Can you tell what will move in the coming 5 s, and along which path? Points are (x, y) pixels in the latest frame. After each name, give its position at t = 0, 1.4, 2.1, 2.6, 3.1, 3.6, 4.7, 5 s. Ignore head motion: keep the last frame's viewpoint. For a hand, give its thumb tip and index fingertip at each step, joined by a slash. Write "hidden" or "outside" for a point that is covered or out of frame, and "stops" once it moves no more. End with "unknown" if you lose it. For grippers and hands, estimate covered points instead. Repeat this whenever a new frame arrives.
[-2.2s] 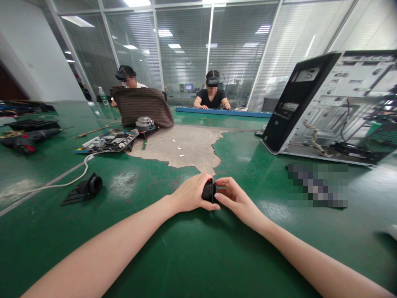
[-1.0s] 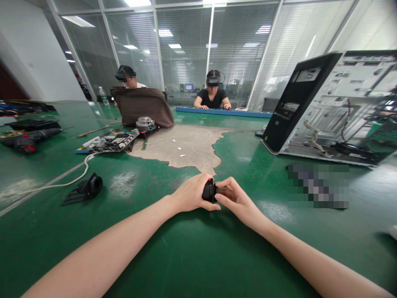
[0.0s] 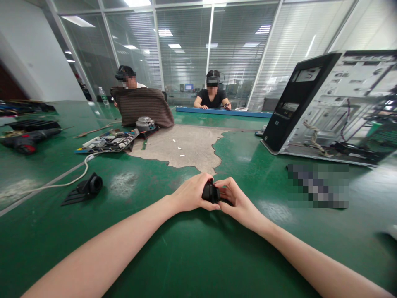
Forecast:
left hand: (219, 209)/(214, 183) (222, 216)/(216, 185) (211, 212)/(221, 182) (210, 212)/(220, 183) (213, 207)/(220, 183) (215, 203)/(220, 182) (219, 212)/(220, 181) (217, 210)/(219, 183)

